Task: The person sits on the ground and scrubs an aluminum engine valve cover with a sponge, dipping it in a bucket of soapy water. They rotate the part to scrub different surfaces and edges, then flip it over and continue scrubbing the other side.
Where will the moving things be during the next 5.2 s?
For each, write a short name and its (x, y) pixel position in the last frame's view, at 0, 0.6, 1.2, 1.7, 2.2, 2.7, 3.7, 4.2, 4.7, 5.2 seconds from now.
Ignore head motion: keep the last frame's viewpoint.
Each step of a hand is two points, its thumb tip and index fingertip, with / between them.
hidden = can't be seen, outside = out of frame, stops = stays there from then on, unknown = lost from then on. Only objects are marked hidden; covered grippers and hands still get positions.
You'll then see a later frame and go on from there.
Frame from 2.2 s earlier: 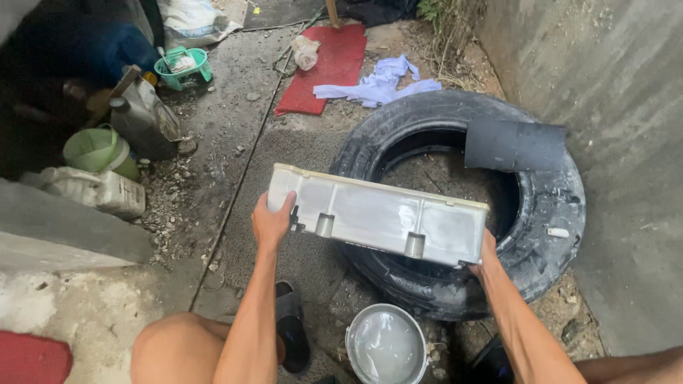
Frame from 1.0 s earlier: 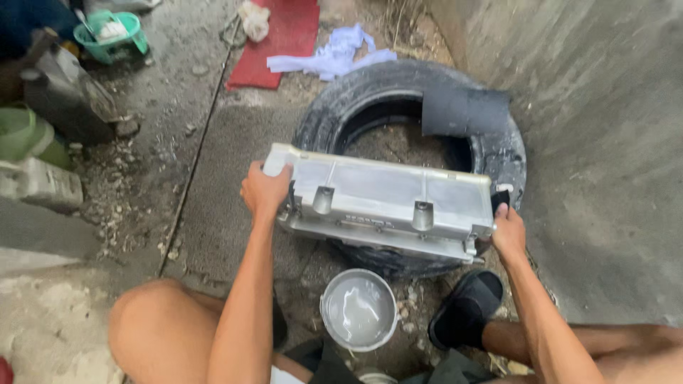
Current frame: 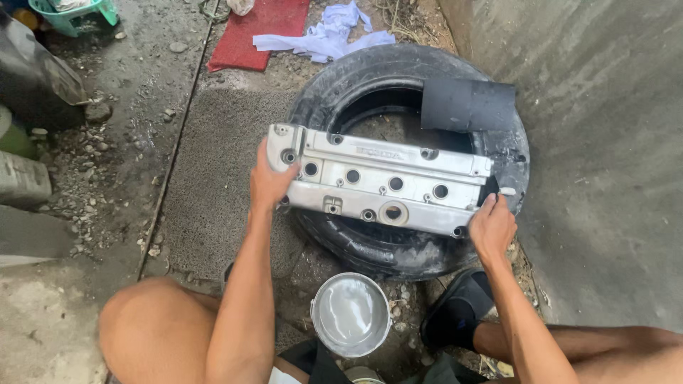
silver aluminum valve cover: (381, 181) (381, 180) (379, 189) (387, 214) (387, 201) (395, 193) (396, 191) (385, 190) stops
small black and yellow sandpaper piece: (489, 190) (489, 181) (484, 183) (496, 165) (490, 148) (355, 232) hidden hidden (400, 186) (418, 195)
left hand: (296, 163)/(267, 135) (296, 166)/(271, 139) (295, 171)/(271, 158) (294, 183)/(271, 184) (290, 174)/(283, 164) (284, 168)/(282, 158) (288, 158)/(289, 157) (286, 161)/(284, 156) (279, 164)/(281, 156) (277, 167)/(280, 158)
right hand: (491, 195)/(493, 197) (492, 186)/(490, 192) (488, 182)/(491, 185) (504, 165)/(508, 168) (499, 147)/(507, 147) (376, 236)/(345, 218) (358, 215)/(336, 190) (386, 226)/(403, 184) (384, 225)/(412, 182) (401, 226)/(416, 189)

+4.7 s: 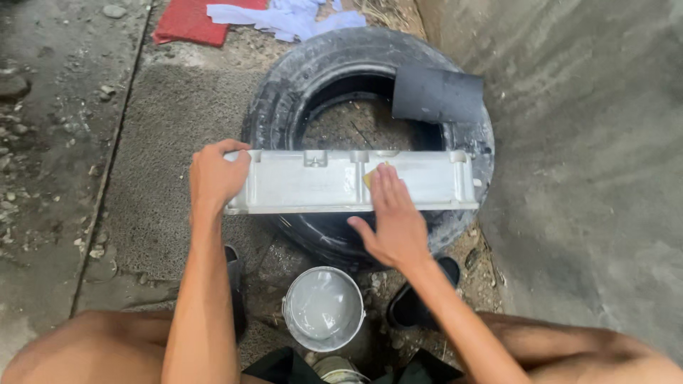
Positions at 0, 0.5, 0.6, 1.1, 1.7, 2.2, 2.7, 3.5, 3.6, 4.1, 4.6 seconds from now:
silver aluminum valve cover: (354, 181) (353, 184) (355, 183) (352, 182) (362, 184) (372, 186) (370, 184) (372, 186) (372, 186) (371, 185) (365, 183)
small black and yellow sandpaper piece: (374, 178) (392, 187) (423, 175) (402, 180) (377, 185) (372, 180) (300, 158) (360, 186) (320, 192) (366, 194) (374, 188)
left hand: (244, 154)/(246, 145) (242, 158)/(245, 148) (242, 159)/(244, 150) (243, 157)/(242, 149) (249, 157)/(248, 149) (260, 158)/(261, 151) (259, 159)/(258, 151) (266, 160)/(246, 150) (265, 163)/(246, 150) (264, 163)/(246, 151) (258, 163)/(242, 153)
right hand: (358, 218)/(385, 173) (376, 219)/(390, 181) (393, 198)/(414, 161) (398, 195)/(422, 165) (346, 221)/(366, 183) (348, 217)/(350, 184) (290, 200)/(288, 167) (352, 219)/(343, 195) (311, 228)/(302, 200) (357, 224)/(351, 194) (384, 215)/(380, 188)

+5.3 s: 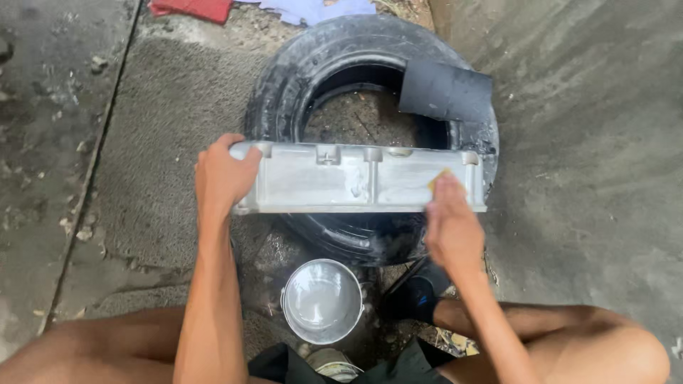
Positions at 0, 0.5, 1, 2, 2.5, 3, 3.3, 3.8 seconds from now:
silver aluminum valve cover: (361, 178) (361, 179) (361, 179) (379, 174) stops
small black and yellow sandpaper piece: (442, 183) (447, 179) (371, 183) (272, 191) (268, 172) (271, 173) (273, 173) (270, 192)
left hand: (256, 151)/(240, 138) (254, 149)/(236, 136) (255, 151)/(239, 139) (257, 134)/(259, 134) (250, 136)/(264, 136) (270, 134)/(264, 138) (269, 138)/(264, 137) (263, 141)/(260, 137)
right hand: (429, 201)/(436, 175) (434, 197)/(447, 172) (321, 206)/(332, 174) (269, 225)/(276, 172) (259, 228)/(271, 167) (261, 224)/(276, 163) (267, 219)/(279, 161) (263, 227)/(274, 173)

